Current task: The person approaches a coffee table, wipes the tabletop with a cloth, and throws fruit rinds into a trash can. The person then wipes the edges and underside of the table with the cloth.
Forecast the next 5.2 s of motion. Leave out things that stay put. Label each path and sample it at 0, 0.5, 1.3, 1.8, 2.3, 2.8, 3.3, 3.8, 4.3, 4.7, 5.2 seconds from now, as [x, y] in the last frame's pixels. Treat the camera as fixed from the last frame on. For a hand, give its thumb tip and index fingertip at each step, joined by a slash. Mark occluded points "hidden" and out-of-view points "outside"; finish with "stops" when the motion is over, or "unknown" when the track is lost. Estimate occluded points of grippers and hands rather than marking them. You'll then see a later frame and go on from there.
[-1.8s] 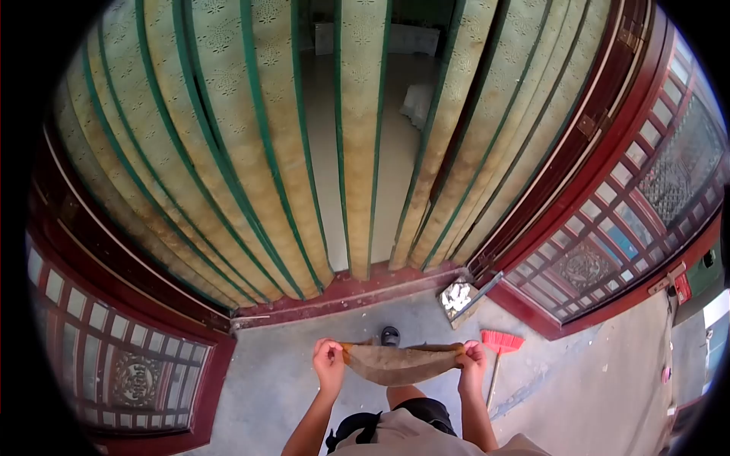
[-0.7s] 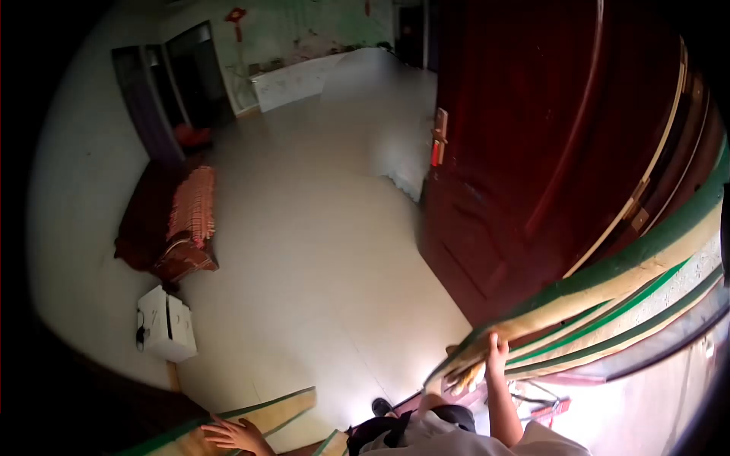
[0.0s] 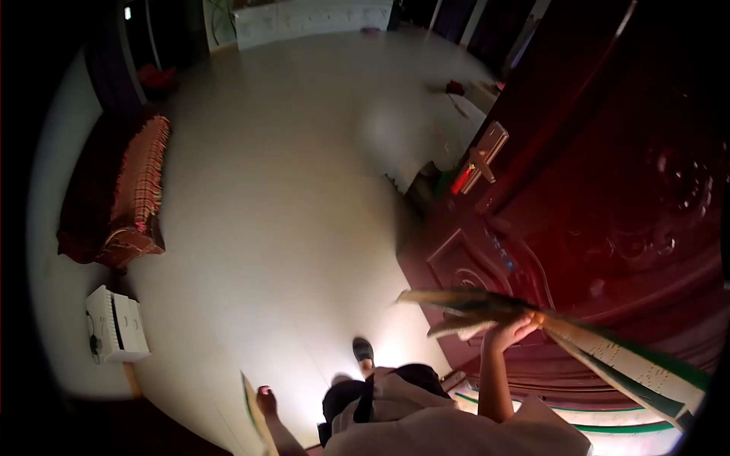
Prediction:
brown cloth with orange trim: [477, 319] [437, 225] [401, 68] [390, 33] [414, 29] [431, 27] [450, 34] [462, 43] [493, 48] [506, 50] [524, 62]
green-edged strip door curtain: [582, 342] [521, 225] hidden hidden hidden hidden hidden hidden hidden hidden hidden
left hand: [269, 391]/[268, 388] [281, 358]/[282, 363] [267, 123]/[268, 123] [296, 102]/[295, 104] [354, 26]/[354, 28] [365, 49]/[363, 50] [396, 37]/[395, 38] [440, 41]/[438, 42] [446, 43]/[443, 44] [480, 44]/[480, 45] [501, 59]/[501, 60]
right hand: [529, 316]/[539, 308] [492, 227]/[512, 241] [394, 168]/[395, 172] [398, 40]/[400, 38] [409, 48]/[413, 47] [438, 29]/[440, 29] [455, 36]/[455, 36] [472, 49]/[471, 48] [494, 49]/[494, 49] [504, 49]/[505, 49] [524, 63]/[526, 63]

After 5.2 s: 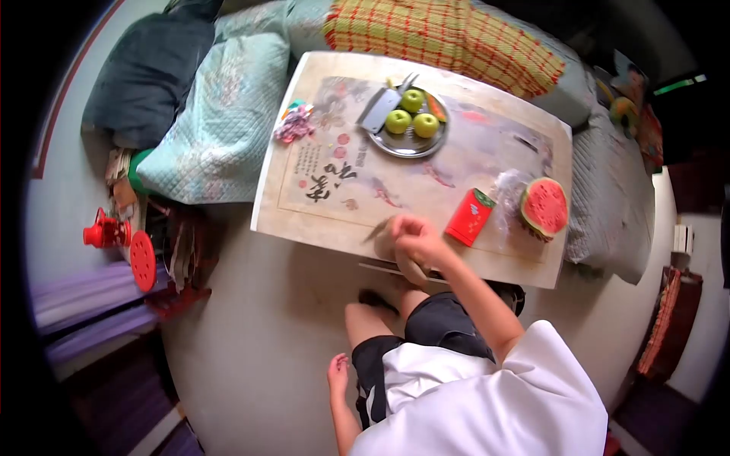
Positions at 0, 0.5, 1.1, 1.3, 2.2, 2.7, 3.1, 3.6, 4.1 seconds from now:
brown cloth with orange trim: [399, 251] [342, 178] [330, 125] [326, 79] [326, 160] [332, 133] [344, 163] [354, 159] [339, 159]
small pink hair bow: hidden hidden hidden hidden [303, 155] [305, 158] [308, 161] [298, 117] hidden
left hand: [339, 359]/[341, 354] [274, 217]/[276, 216] [297, 124]/[301, 111] [297, 125]/[300, 113] [296, 124]/[299, 112] [295, 122]/[297, 111] [303, 167]/[305, 162] [303, 129]/[303, 124] [331, 227]/[334, 218]
right hand: [399, 241]/[397, 232] [341, 191]/[357, 171] [336, 127]/[343, 115] [335, 64]/[340, 55] [332, 168]/[328, 151] [332, 139]/[334, 123] [340, 172]/[337, 158] [362, 152]/[367, 142] [328, 163]/[329, 146]

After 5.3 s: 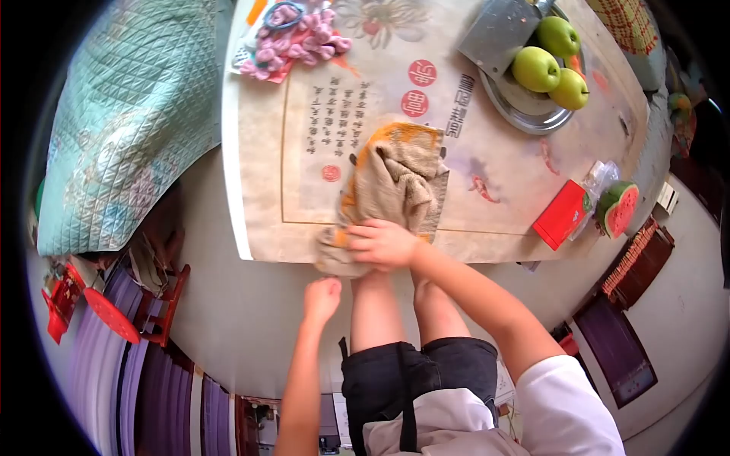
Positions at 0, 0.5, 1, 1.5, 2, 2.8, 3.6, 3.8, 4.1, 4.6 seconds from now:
brown cloth with orange trim: [390, 194] [506, 163] [488, 149] [532, 189] [532, 188] [613, 144] [552, 38] [561, 103] [567, 128] [569, 130]
round metal tray: [532, 68] [532, 68] [532, 68] [533, 66] [491, 64] [417, 108] stops
steel cleaver: [502, 31] [502, 31] [502, 31] [502, 31] [480, 16] [411, 53] stops
green apple: [557, 36] [557, 36] [557, 36] [557, 36] [527, 36] [461, 82] stops
green apple: [535, 70] [535, 70] [535, 70] [535, 70] [482, 62] [390, 129] stops
yellow-green apple: [569, 89] [569, 89] [569, 89] [569, 89] [529, 95] [454, 152] stops
pale fruit rind: outside outside outside outside outside [404, 24] [412, 27] [402, 22] outside [529, 174]
watermelon rind with red flesh: [576, 63] [576, 63] [576, 63] [576, 63] [555, 68] [491, 108] stops
left hand: [334, 285]/[336, 287] [347, 269]/[352, 273] [376, 180]/[384, 181] [495, 96]/[489, 101] [430, 80]/[426, 88] [266, 83]/[258, 77] [442, 6]/outside [431, 5]/outside outside [538, 157]/[544, 132]
right hand: [372, 260]/[359, 255] [508, 211]/[505, 204] [457, 206]/[466, 174] [518, 241]/[525, 224] [517, 240]/[524, 224] [619, 159]/[627, 136] [534, 77]/[533, 50] [550, 154]/[549, 131] [553, 174]/[554, 155] [556, 169]/[554, 154]

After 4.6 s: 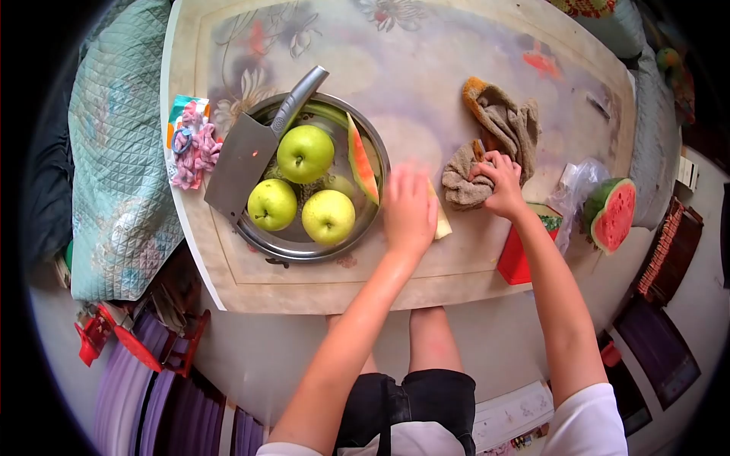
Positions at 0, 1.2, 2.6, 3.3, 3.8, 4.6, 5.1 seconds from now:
brown cloth with orange trim: [493, 142] [489, 138] [393, 84] [386, 86] [414, 82] [431, 89] [453, 89]
steel cleaver: [249, 157] [249, 157] [232, 167] [231, 167] [232, 165] [253, 151] [157, 203]
left hand: [428, 197]/[421, 167] [301, 118]/[278, 100] [312, 166]/[298, 149] [309, 163]/[302, 149] [326, 167]/[308, 152] [340, 149]/[334, 134] [70, 291]/[66, 301]
right hand: [486, 195]/[475, 179] [494, 179]/[490, 164] [398, 115]/[397, 112] [357, 131]/[356, 121] [439, 122]/[409, 106] [430, 128]/[415, 94] [457, 129]/[459, 95]

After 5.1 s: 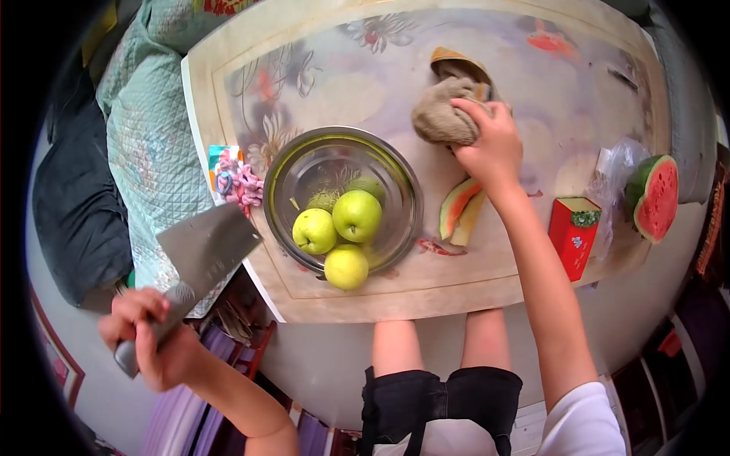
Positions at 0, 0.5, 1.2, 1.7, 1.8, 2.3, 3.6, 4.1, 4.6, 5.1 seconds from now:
brown cloth with orange trim: [451, 100] [496, 144] [456, 163] [456, 150] [465, 151] [456, 132] [480, 140] [484, 151] [502, 153] [464, 152]
steel cleaver: [203, 253] [372, 192] [460, 223] [398, 178] [391, 177] [415, 194] [408, 148] [363, 169] [372, 127] [440, 117]
left hand: [144, 324]/[140, 330] [257, 344]/[235, 335] [499, 315]/[457, 323] [359, 417]/[296, 404] [324, 426]/[264, 410] [383, 398]/[318, 391] [137, 288]/[134, 286] [173, 183]/[204, 185] [268, 202]/[279, 199] [300, 207]/[309, 220]
right hand: [464, 140]/[456, 106] [486, 178]/[512, 137] [439, 221]/[449, 161] [444, 155]/[444, 133] [466, 143]/[470, 123] [452, 167]/[431, 131] [483, 160]/[486, 134] [501, 159]/[515, 138] [476, 196]/[496, 174] [439, 174]/[430, 162]

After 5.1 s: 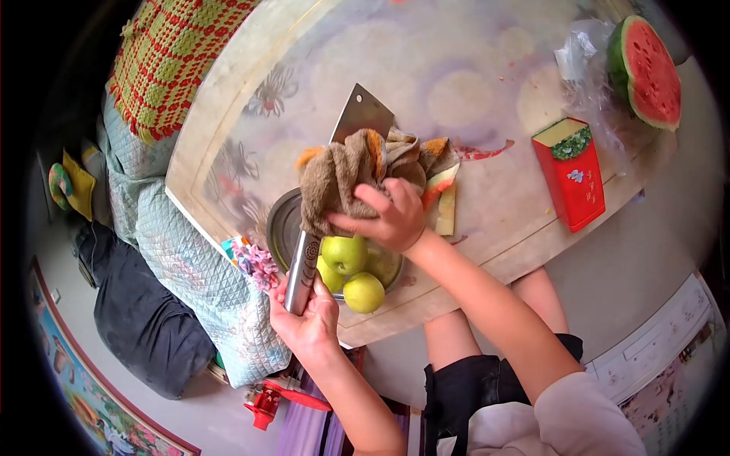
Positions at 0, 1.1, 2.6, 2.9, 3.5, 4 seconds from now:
brown cloth with orange trim: [363, 177] [421, 155] [366, 86] [295, 67] [317, 106] [329, 112]
steel cleaver: [348, 142] [281, 224] [319, 227] [310, 233] stops
left hand: [272, 283]/[278, 291] [258, 300]/[258, 292] [252, 282]/[251, 272] [253, 268]/[247, 265] [364, 310]/[374, 298] [363, 303]/[371, 286]
right hand: [353, 209]/[327, 212] [459, 145]/[469, 117] [321, 59]/[284, 58] [301, 88]/[274, 73] [311, 100]/[288, 87] [342, 135]/[316, 138]

